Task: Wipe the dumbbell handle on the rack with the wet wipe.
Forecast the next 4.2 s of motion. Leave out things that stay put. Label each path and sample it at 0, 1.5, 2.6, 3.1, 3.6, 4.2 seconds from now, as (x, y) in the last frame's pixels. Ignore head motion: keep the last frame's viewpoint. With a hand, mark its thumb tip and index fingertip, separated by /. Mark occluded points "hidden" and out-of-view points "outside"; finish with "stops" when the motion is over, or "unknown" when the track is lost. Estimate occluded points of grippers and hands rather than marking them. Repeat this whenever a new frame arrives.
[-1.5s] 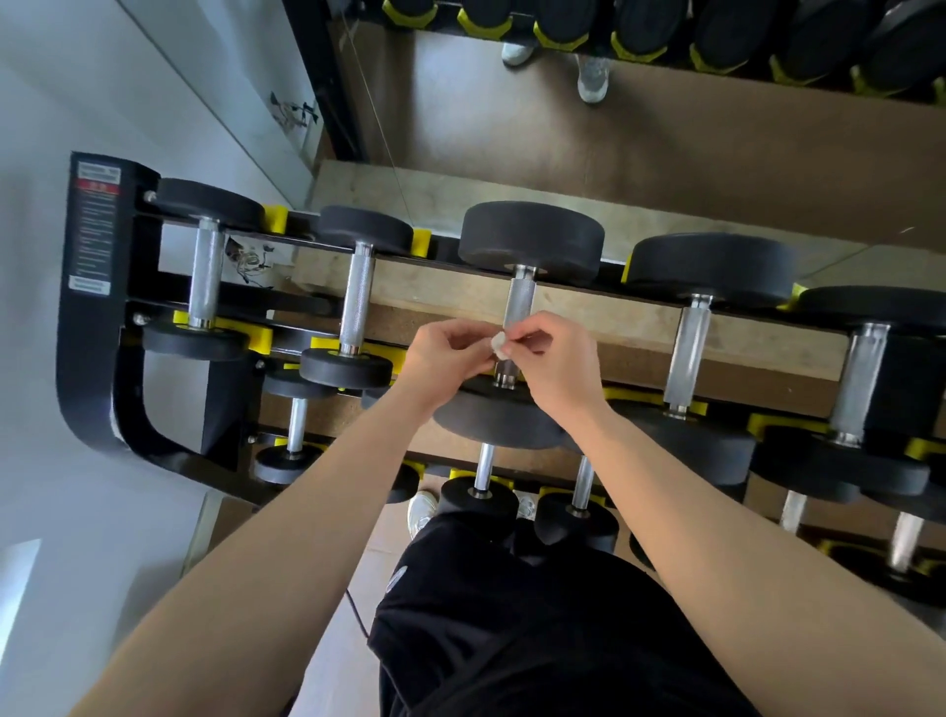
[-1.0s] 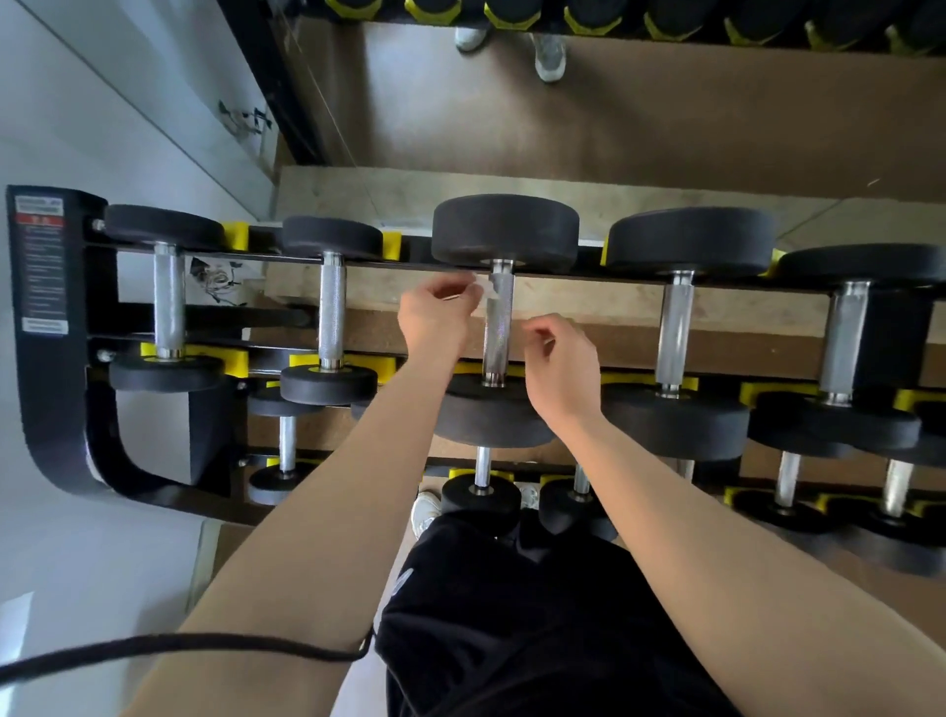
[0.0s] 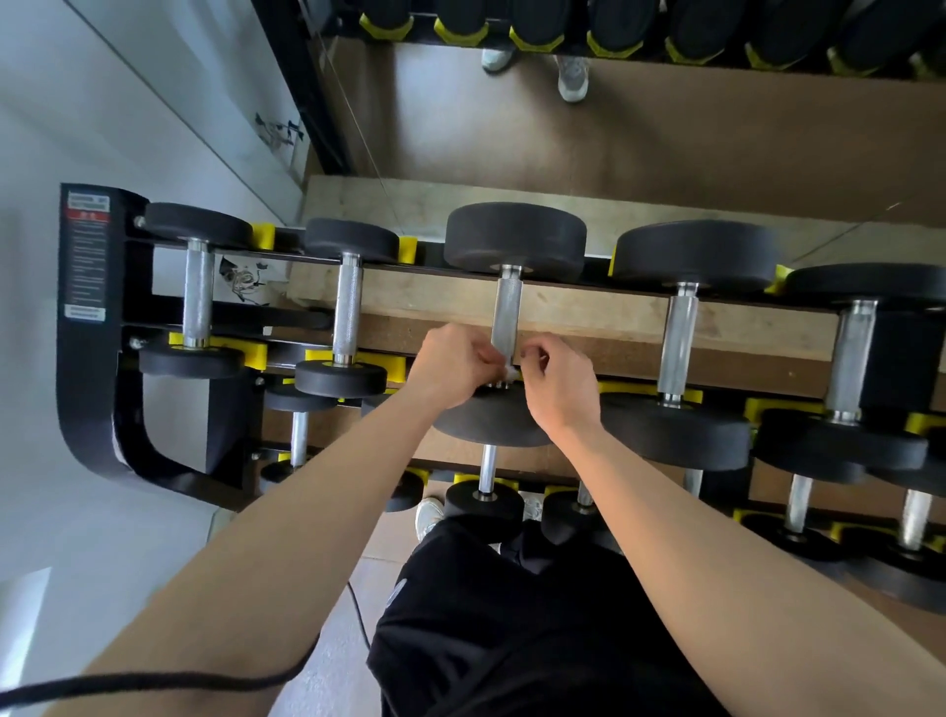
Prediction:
left hand: (507, 361)/(501, 361) (471, 325)/(481, 325) stops
right hand: (531, 347)/(521, 348) (512, 353)/(512, 352) (517, 348)/(514, 345) (516, 343)/(514, 342) (502, 350)/(506, 348) (500, 348)/(503, 351)

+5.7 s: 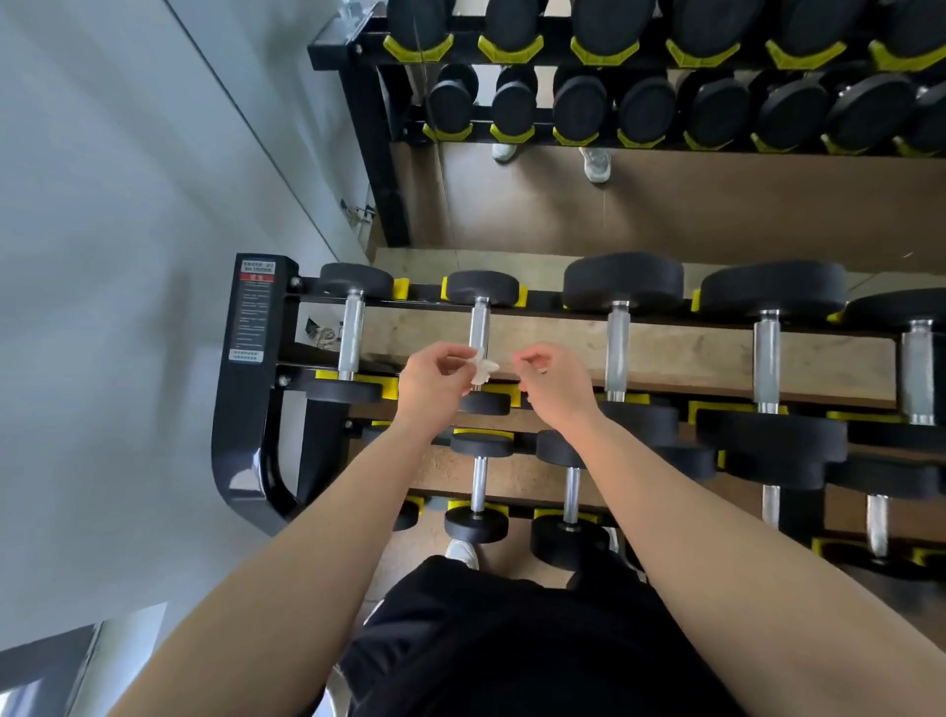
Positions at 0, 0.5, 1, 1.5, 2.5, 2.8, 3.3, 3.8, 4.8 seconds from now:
small crumpled white wet wipe: (483, 370) (464, 351) (475, 326) (476, 331) (473, 362) (472, 333) (475, 363) (481, 364) (479, 331)
left hand: (468, 364)/(472, 348) (449, 349)/(451, 337) (472, 321)/(469, 319) (473, 328)/(472, 329) (470, 352)/(468, 352) (468, 327)/(469, 327) (471, 353)/(471, 353) (474, 363)/(475, 362) (450, 352)/(459, 348)
right hand: (517, 359)/(511, 355) (496, 363)/(489, 373) (498, 358)/(493, 356) (498, 361)/(489, 362) (501, 359)/(495, 355) (501, 361)/(495, 356) (500, 361)/(493, 358) (498, 356)/(494, 354) (483, 334)/(482, 332)

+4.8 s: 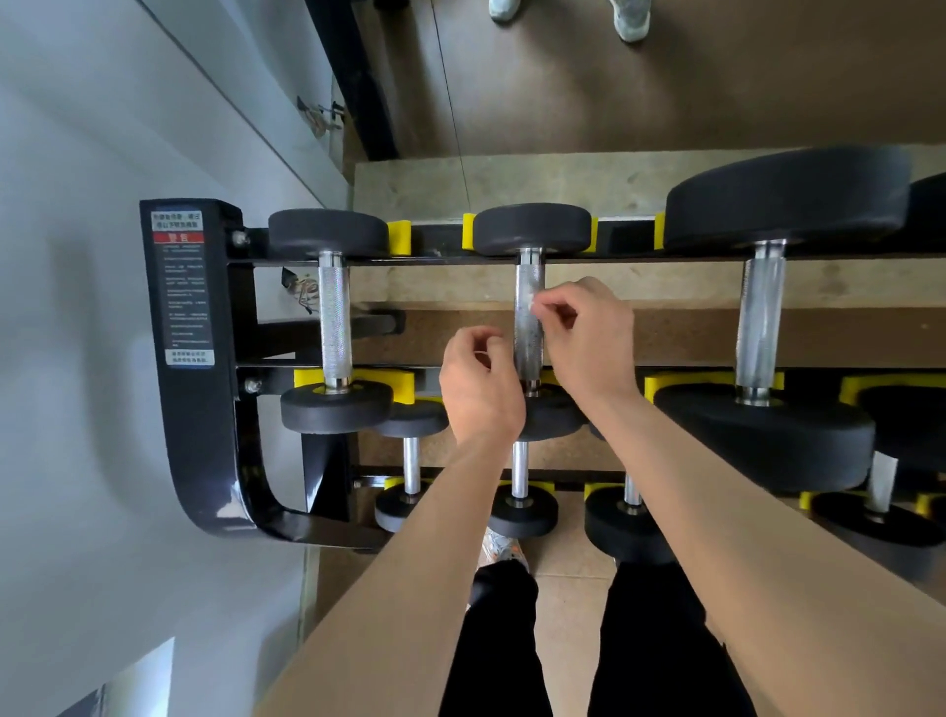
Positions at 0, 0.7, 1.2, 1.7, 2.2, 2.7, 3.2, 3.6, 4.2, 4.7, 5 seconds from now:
small crumpled white wet wipe: (532, 303) (537, 344) (522, 362) (521, 372) (541, 327) (537, 321) (506, 347) (530, 281) (525, 341) (504, 399) (371, 464)
left hand: (489, 339)/(502, 332) (486, 336)/(500, 336) (484, 337)/(501, 337) (483, 337)/(500, 337) (485, 337)/(504, 338) (483, 338)/(502, 338) (506, 354)/(503, 352) (519, 272)/(516, 275) (516, 316)/(516, 318) (493, 391)/(489, 387) (357, 460)/(353, 451)
right hand: (539, 307)/(536, 304) (539, 341)/(537, 344) (529, 365)/(525, 366) (524, 374)/(525, 377) (545, 331)/(541, 333) (540, 321)/(540, 326) (509, 354)/(504, 347) (577, 350)/(562, 339) (581, 348)/(563, 346) (574, 369)/(563, 363) (508, 445)/(503, 439)

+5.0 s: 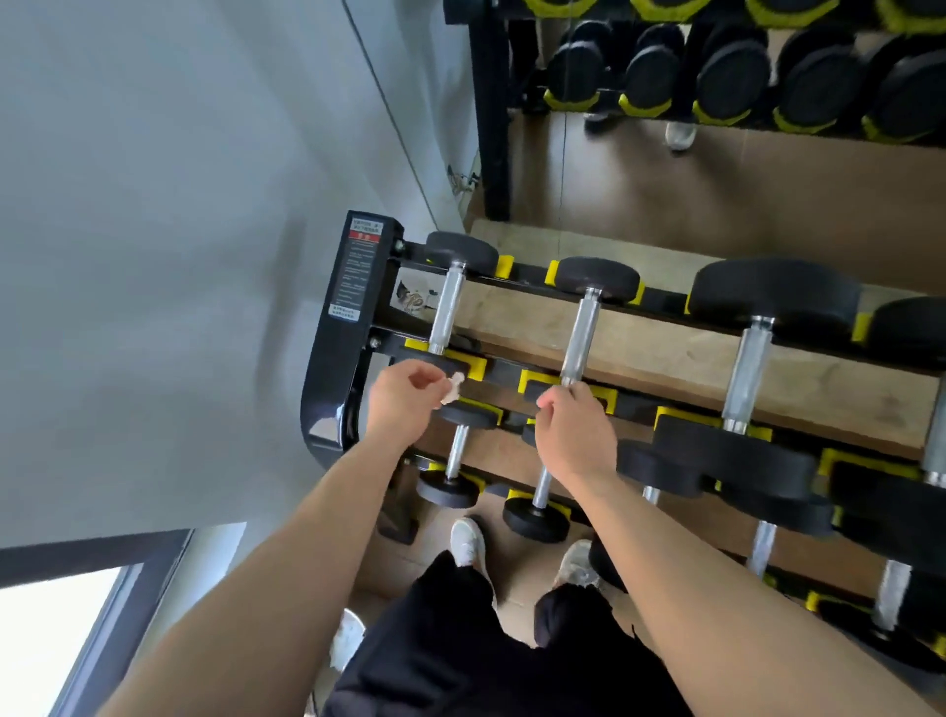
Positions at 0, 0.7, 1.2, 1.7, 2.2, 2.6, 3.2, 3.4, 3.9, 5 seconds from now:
small crumpled white wet wipe: (452, 387) (410, 320) (448, 279) (439, 312) (438, 318) (443, 294) (425, 317) (446, 294) (435, 315) (429, 326)
left hand: (445, 381)/(443, 377) (403, 319)/(403, 313) (442, 275)/(442, 274) (438, 303)/(439, 306) (437, 306)/(437, 312) (442, 286)/(440, 289) (423, 312)/(429, 309) (415, 301)/(421, 293) (415, 302)/(425, 307) (410, 302)/(426, 311)
right hand: (541, 402)/(539, 401) (454, 348)/(453, 348) (467, 333)/(461, 331) (467, 334)/(455, 330) (467, 334)/(453, 330) (467, 334)/(454, 331) (424, 313)/(424, 307) (446, 288)/(448, 282) (438, 313)/(437, 311) (434, 324)/(436, 325)

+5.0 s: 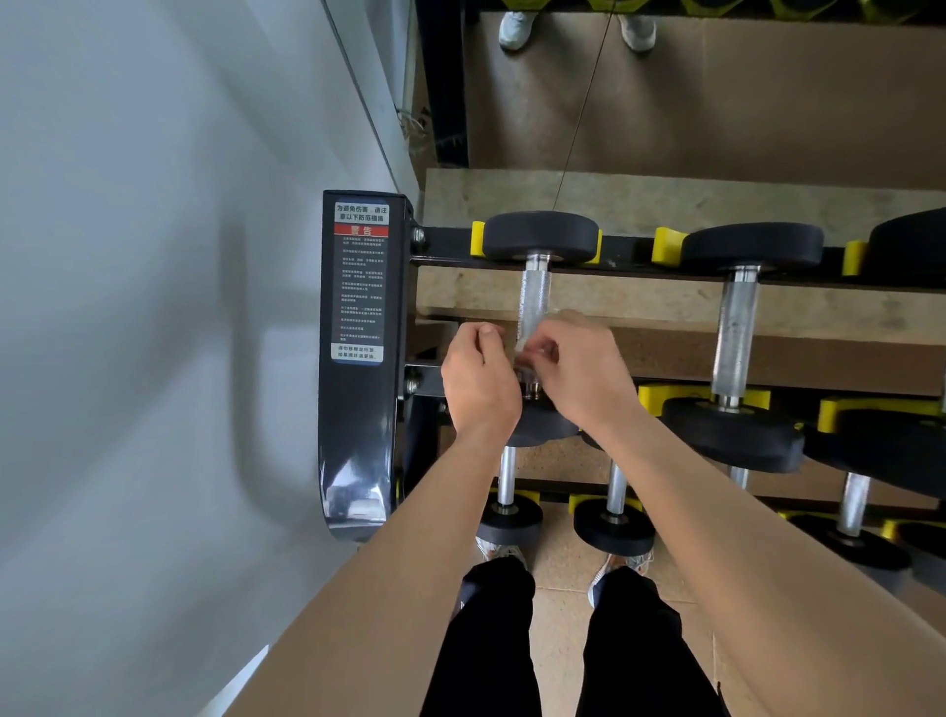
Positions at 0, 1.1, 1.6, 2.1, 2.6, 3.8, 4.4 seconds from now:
small crumpled white wet wipe: (519, 359) (538, 383) (552, 300) (541, 368) (550, 310) (514, 337) (551, 308)
right hand: (524, 354)/(531, 357) (538, 378)/(539, 375) (556, 281)/(554, 275) (545, 357)/(542, 353) (550, 309)/(553, 298) (526, 340)/(523, 334) (555, 305)/(554, 304)

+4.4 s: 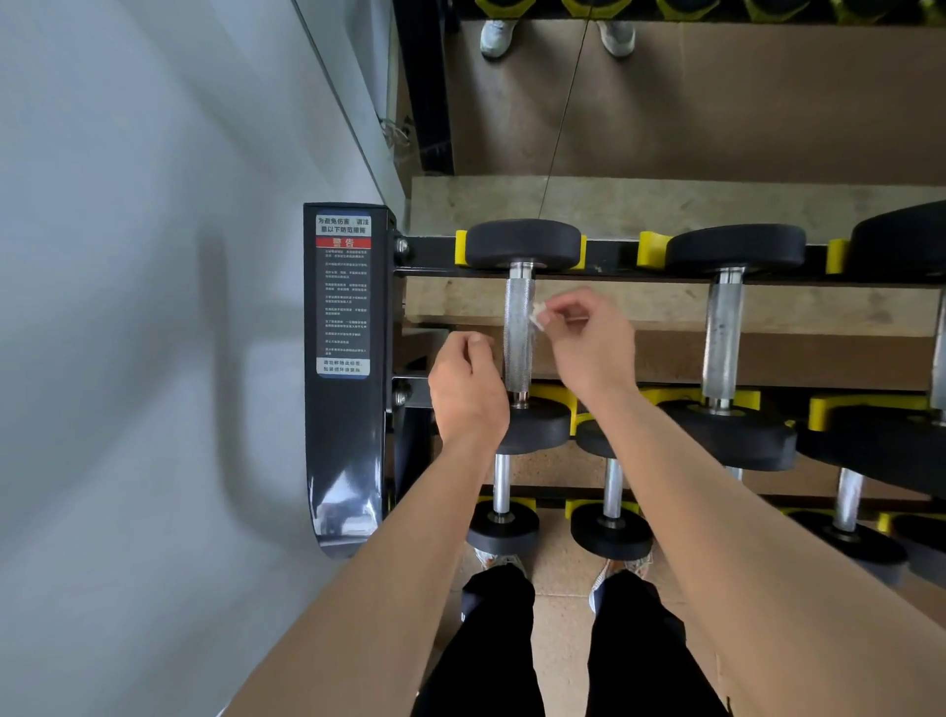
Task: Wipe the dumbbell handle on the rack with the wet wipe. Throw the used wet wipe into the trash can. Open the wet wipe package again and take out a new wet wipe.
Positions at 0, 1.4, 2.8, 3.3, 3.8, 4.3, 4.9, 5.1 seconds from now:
small crumpled white wet wipe: (538, 315) (520, 373) outside outside outside hidden hidden hidden
left hand: (470, 337)/(494, 345) (452, 355)/(468, 367) outside outside outside outside outside outside
right hand: (541, 313)/(540, 311) (517, 397)/(523, 386) outside outside outside outside outside outside

